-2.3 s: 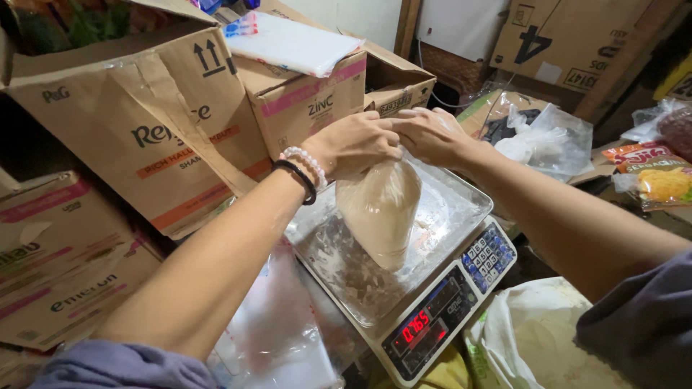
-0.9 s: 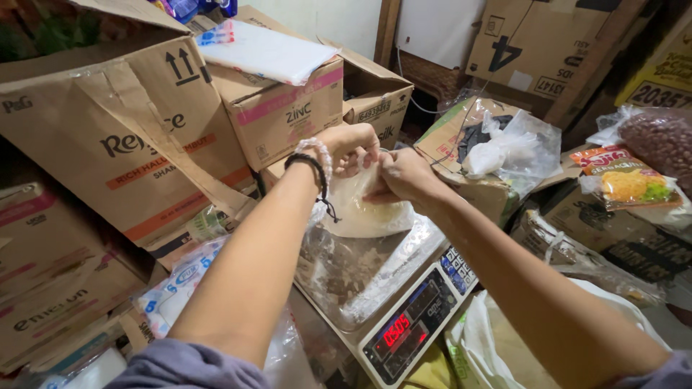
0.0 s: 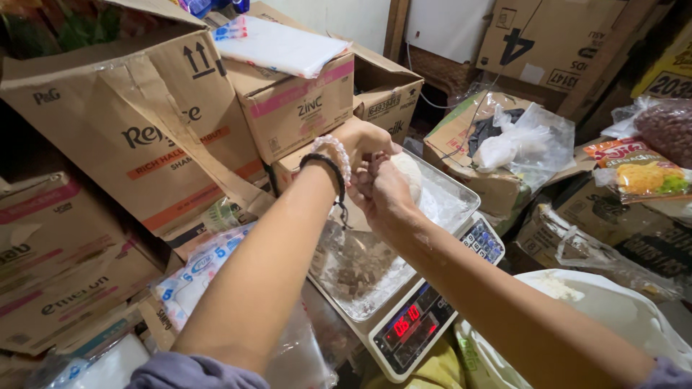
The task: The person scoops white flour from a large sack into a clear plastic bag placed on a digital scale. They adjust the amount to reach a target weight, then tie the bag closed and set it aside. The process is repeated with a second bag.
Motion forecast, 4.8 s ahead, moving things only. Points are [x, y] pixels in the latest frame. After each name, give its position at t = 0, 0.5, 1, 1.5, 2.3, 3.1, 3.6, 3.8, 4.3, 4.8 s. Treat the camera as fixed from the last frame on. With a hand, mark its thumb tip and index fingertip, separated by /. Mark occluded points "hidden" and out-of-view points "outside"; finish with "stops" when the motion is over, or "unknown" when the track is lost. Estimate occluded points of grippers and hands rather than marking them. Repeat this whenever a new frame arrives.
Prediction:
clear plastic bag filled with flour: [398, 182] [392, 185] [379, 196] [381, 197] [373, 201] [375, 197] [375, 199] [375, 199] [372, 200] [383, 202]
left hand: [396, 151]/[383, 161] [389, 158]/[386, 159] [380, 165]/[378, 160] [375, 170]/[374, 163] [367, 156]/[373, 149] [374, 146]/[369, 145] [375, 144]/[372, 144] [371, 146]/[368, 145] [370, 140]/[373, 143] [373, 129]/[378, 139]
right hand: [377, 156]/[367, 166] [375, 171]/[365, 177] [383, 154]/[392, 124] [382, 165]/[395, 130] [371, 152]/[388, 128] [378, 147]/[387, 145] [376, 140]/[387, 140] [372, 142]/[388, 142] [379, 144]/[386, 139] [381, 156]/[378, 147]

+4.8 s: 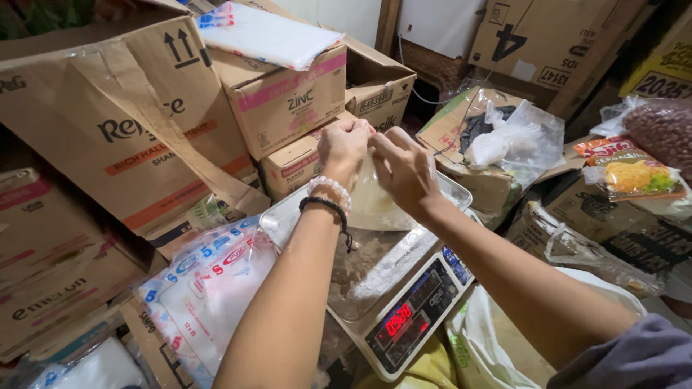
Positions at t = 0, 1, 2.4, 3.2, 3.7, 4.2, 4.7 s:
left hand: [366, 123]/[371, 134] [361, 123]/[363, 124] [381, 134]/[375, 136] [373, 137]/[367, 136] [352, 145]/[355, 131] [339, 150]/[342, 138] [341, 150]/[349, 142]
right hand: [375, 152]/[372, 143] [367, 132]/[375, 133] [373, 115]/[382, 126] [372, 110]/[381, 118] [361, 124]/[383, 116] [347, 152]/[385, 146] [348, 146]/[380, 155]

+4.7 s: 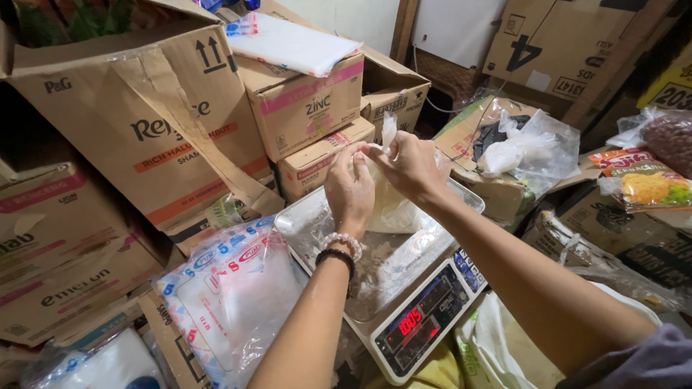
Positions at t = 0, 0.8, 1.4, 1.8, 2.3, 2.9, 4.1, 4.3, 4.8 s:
clear plastic bag filled with flour: [394, 205] [394, 205] [408, 207] [436, 214] [491, 230] [562, 254] outside outside outside
left hand: [357, 155]/[365, 147] [364, 160]/[363, 149] [374, 154]/[376, 144] [404, 153]/[406, 144] [461, 164]/[464, 152] [532, 186]/[535, 175] outside outside outside
right hand: [364, 151]/[395, 161] [377, 141]/[395, 164] [393, 135]/[411, 160] [426, 134]/[443, 163] [489, 144]/[502, 176] [562, 168]/[571, 204] outside outside outside

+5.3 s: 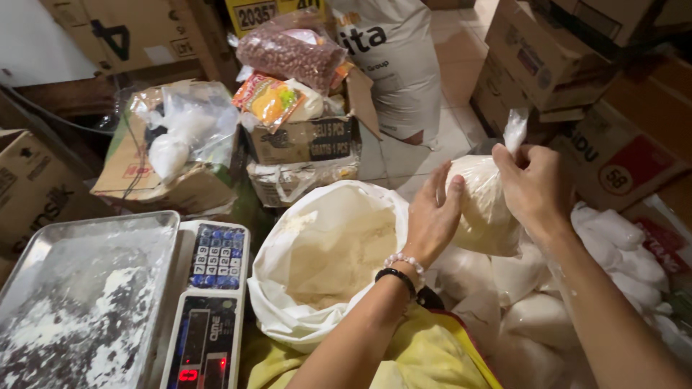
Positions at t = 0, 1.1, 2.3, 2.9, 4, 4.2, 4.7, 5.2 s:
clear plastic bag filled with flour: [482, 205] [531, 233] [531, 233] [531, 233] hidden hidden hidden hidden
left hand: [460, 178]/[447, 162] [553, 215]/[527, 201] [381, 175]/[372, 165] [328, 190]/[322, 174] [151, 305]/[146, 278] [107, 344]/[94, 312] outside outside
right hand: [497, 150]/[508, 174] [677, 121]/[689, 125] [383, 132]/[392, 126] [314, 165]/[322, 157] [130, 309]/[138, 289] [78, 353]/[86, 331] outside outside

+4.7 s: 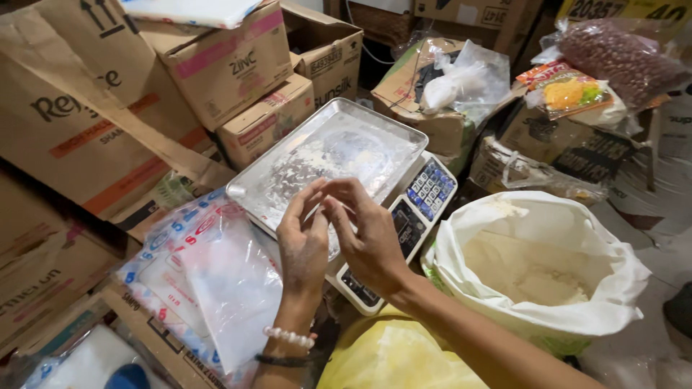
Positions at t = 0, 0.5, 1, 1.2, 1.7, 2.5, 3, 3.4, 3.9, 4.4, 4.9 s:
empty clear plastic bag: [232, 290] [232, 290] [232, 290] [232, 290] [232, 290] [227, 280] [224, 276] [225, 277] [221, 284] [227, 285] [224, 325]
left hand: [326, 205]/[325, 181] [268, 254]/[269, 228] [248, 313]/[241, 289] [248, 339]/[246, 310] [251, 353]/[251, 321] [255, 344]/[247, 323] [261, 333]/[250, 317] [245, 329]/[240, 320] [284, 341]/[269, 330] [292, 360]/[272, 330] [297, 354]/[251, 306]
right hand: [327, 201]/[325, 189] [266, 253]/[258, 244] [246, 322]/[242, 307] [260, 342]/[252, 324] [278, 345]/[264, 326] [267, 336]/[272, 324] [265, 318]/[260, 317] [259, 320]/[257, 318] [246, 320]/[255, 313] [249, 344]/[245, 334] [268, 253]/[264, 256]

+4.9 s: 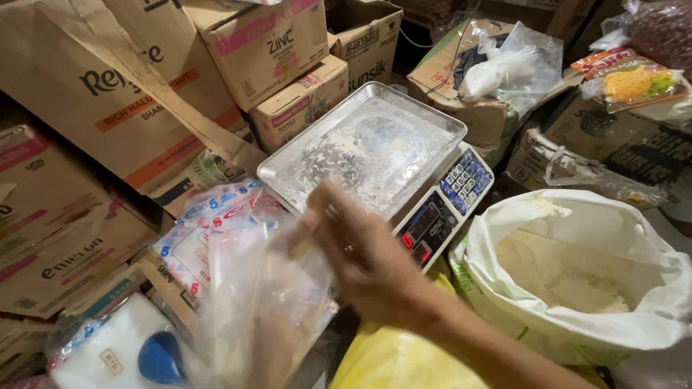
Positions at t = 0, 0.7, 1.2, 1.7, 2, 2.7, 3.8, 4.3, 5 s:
empty clear plastic bag: [259, 297] [327, 277] [344, 293] [289, 223] [249, 158] [338, 177] [340, 164] stops
large white flour sack: [568, 276] [568, 276] [568, 276] [568, 276] [568, 276] [566, 262] [575, 258] [574, 255] [579, 248]
left hand: [323, 332]/[280, 282] [282, 295]/[240, 256] [260, 244]/[246, 214] [232, 168]/[238, 161] [309, 129]/[311, 113] [452, 187]/[449, 172] [525, 208]/[511, 183] [508, 211]/[504, 200] [514, 202]/[516, 183]
right hand: [309, 227]/[305, 230] [360, 173]/[364, 179] [300, 194]/[310, 195] [394, 186]/[402, 167] [559, 225]/[585, 211] [540, 191]/[546, 174] [540, 191]/[536, 187] [558, 231]/[554, 206] [559, 227]/[556, 178]

